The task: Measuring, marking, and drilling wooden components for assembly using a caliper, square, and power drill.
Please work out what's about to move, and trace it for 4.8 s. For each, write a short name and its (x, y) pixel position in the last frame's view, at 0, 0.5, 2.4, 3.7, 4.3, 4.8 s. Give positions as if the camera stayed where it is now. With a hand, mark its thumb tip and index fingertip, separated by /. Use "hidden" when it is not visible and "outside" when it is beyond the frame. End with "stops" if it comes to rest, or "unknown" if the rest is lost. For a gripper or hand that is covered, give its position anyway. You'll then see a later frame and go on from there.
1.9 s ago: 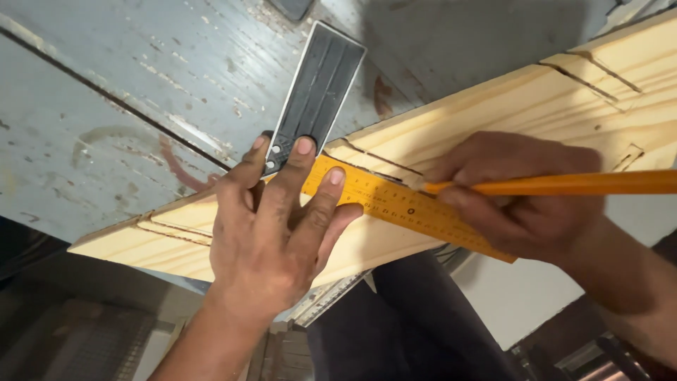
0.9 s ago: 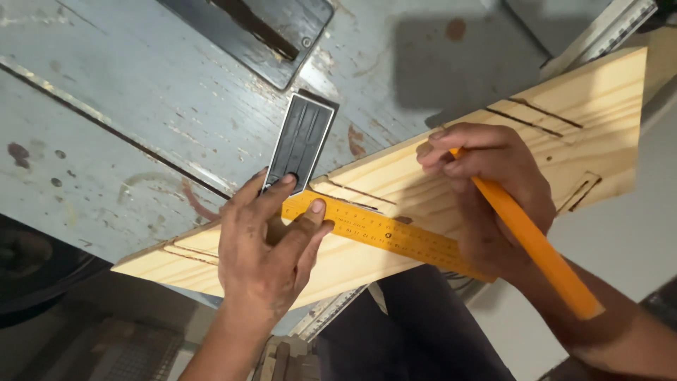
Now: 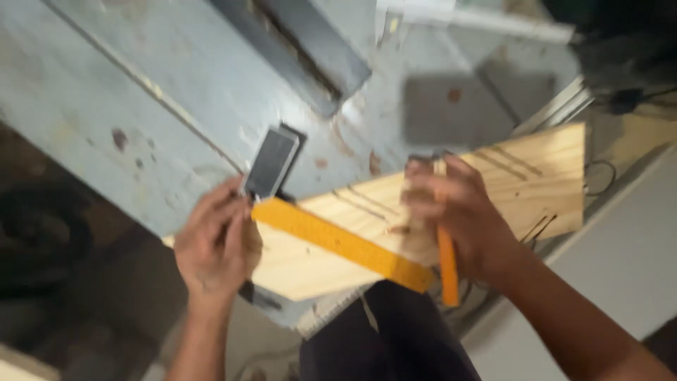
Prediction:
try square with yellow blade and dark handle: (305, 225) (95, 173) (213, 279) (111, 142) (101, 145) (96, 167)
orange carpenter pencil: (446, 241) (508, 206) (646, 103) (405, 232) (386, 239) (384, 242)
angled pine board with slot cuts: (383, 220) (368, 219) (389, 214) (387, 206) (371, 206) (370, 206)
left hand: (246, 205)/(245, 195) (13, 147)/(3, 133) (139, 265)/(131, 254) (54, 211)/(33, 224) (93, 207)/(84, 198) (116, 199)/(108, 239)
right hand: (418, 225)/(406, 199) (472, 176)/(465, 140) (566, 85)/(597, 94) (412, 279)/(369, 230) (380, 280)/(351, 218) (381, 297)/(348, 223)

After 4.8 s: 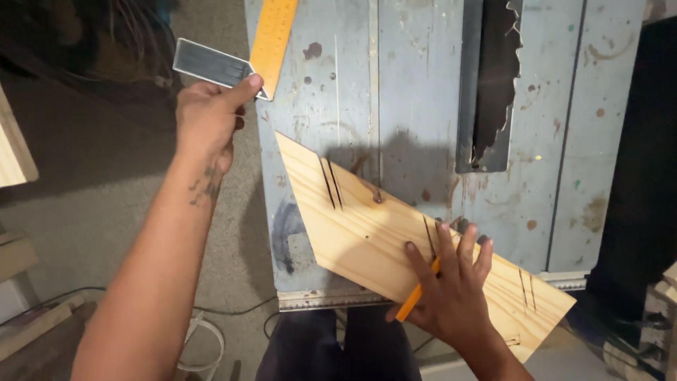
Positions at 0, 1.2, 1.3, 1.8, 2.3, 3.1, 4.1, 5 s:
try square with yellow blade and dark handle: (271, 42) (288, 52) stops
orange carpenter pencil: (425, 279) outside hidden hidden hidden hidden hidden hidden
silver vernier caliper: hidden outside outside (567, 220) (417, 213) (418, 200) (421, 194) (426, 196)
left hand: (259, 78)/(225, 100) (425, 287)/(403, 258) (409, 261)/(379, 238) (322, 239)/(295, 225) (333, 225)/(327, 208) (321, 201)/(323, 196) (320, 202)/(322, 197) (317, 198)/(320, 201)
right hand: (383, 318)/(410, 247) outside (618, 175)/(616, 177) (580, 216)/(579, 207) (428, 218)/(428, 205) (380, 204)/(384, 186) (378, 199)/(368, 175) (373, 197)/(366, 174)

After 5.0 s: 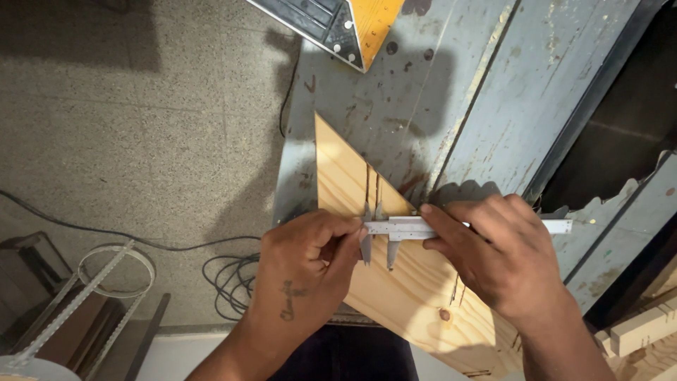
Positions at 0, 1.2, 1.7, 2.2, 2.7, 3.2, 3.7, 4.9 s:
angled pine board with slot cuts: (423, 290) (445, 295) (531, 311) (517, 291) (457, 294) (445, 288) (428, 272) (428, 272)
silver vernier caliper: (460, 228) hidden hidden hidden outside outside outside outside
left hand: (361, 230)/(364, 236) (403, 268)/(417, 241) (484, 308)/(498, 287) (398, 340)/(395, 337) (411, 350)/(407, 324) (460, 373)/(577, 355) (460, 346)/(564, 345) outside/(546, 371)

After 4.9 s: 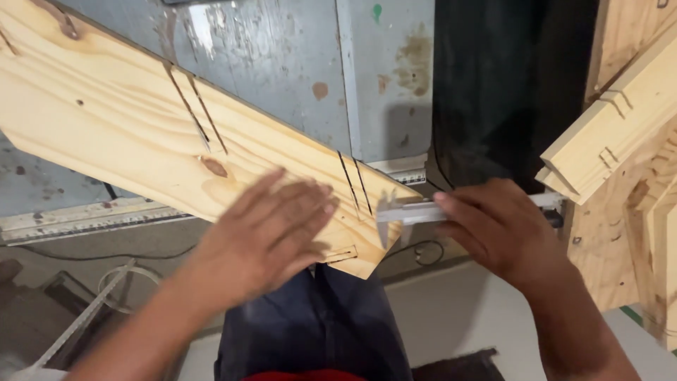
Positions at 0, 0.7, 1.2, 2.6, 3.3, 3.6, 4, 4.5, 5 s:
silver vernier caliper: (460, 210) (430, 196) (427, 190) (426, 188) (425, 189) stops
left hand: (329, 258)/(334, 206) (374, 248)/(360, 223) stops
right hand: (439, 226)/(442, 198) (416, 222)/(413, 196) stops

